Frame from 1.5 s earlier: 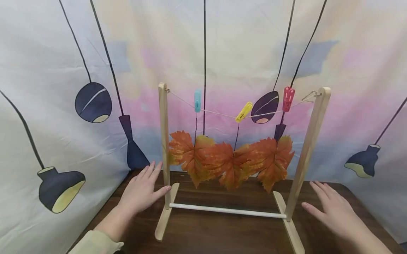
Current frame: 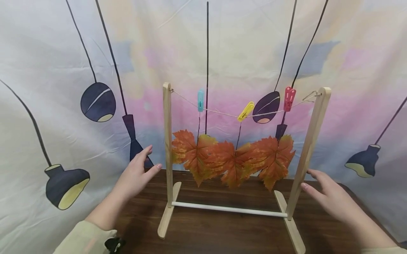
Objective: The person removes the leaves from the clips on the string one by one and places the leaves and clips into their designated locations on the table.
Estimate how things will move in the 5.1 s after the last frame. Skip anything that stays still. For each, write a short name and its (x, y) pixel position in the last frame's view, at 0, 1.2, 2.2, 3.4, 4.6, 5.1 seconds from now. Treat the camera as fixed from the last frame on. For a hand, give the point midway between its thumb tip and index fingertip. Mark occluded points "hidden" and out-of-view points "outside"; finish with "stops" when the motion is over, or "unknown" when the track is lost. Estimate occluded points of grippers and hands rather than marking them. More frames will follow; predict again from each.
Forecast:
left hand: (151, 155) (149, 143) (156, 135) (163, 131) (179, 119) (183, 116)
right hand: (301, 177) (307, 164) (303, 161) (275, 157) (248, 154) (235, 153)

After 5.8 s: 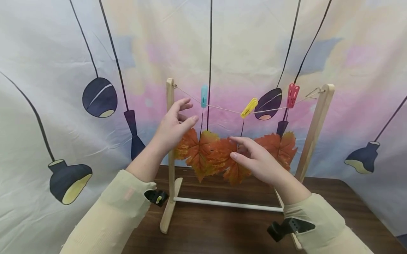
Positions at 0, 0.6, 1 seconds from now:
left hand: (189, 107) (192, 101) (195, 92)
right hand: (225, 146) (220, 140) (213, 133)

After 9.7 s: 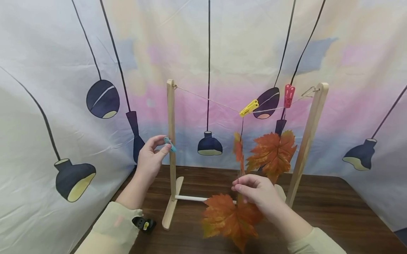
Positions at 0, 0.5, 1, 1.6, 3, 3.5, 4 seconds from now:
light blue clothespin: (170, 145) (162, 151) (157, 156) (160, 163) (160, 193) (158, 200) (156, 205)
orange maple leaf: (235, 219) (247, 225) (259, 223) (275, 221) (282, 230) (282, 235) (281, 237)
left hand: (163, 141) (155, 147) (148, 152) (151, 159) (149, 191) (148, 199) (146, 203)
right hand: (230, 186) (246, 192) (260, 190) (280, 192) (297, 209) (301, 217) (302, 219)

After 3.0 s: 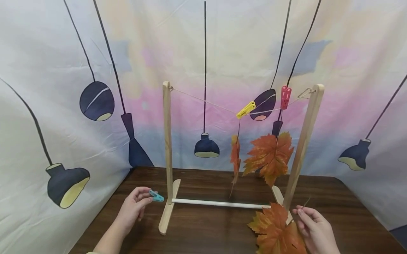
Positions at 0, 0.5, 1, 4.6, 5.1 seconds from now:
light blue clothespin: (156, 196) (155, 204) (152, 209) (147, 224) (147, 224)
orange maple leaf: (280, 231) (280, 236) (280, 239) (278, 242) (278, 242)
left hand: (145, 195) (144, 203) (142, 207) (136, 207) (142, 191)
right hand: (294, 210) (299, 218) (299, 220) (318, 226) (312, 213)

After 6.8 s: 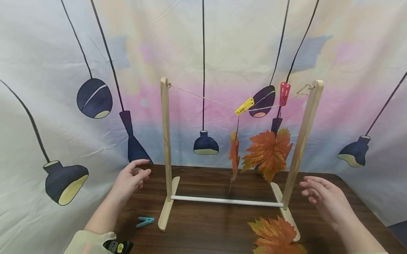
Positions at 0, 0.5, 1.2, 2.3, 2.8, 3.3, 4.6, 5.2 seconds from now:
left hand: (144, 166) (153, 161) (166, 156) (177, 151) (183, 149) (188, 143) (210, 123) (218, 117)
right hand: (302, 181) (299, 175) (294, 169) (290, 163) (285, 156) (280, 152) (257, 139) (251, 134)

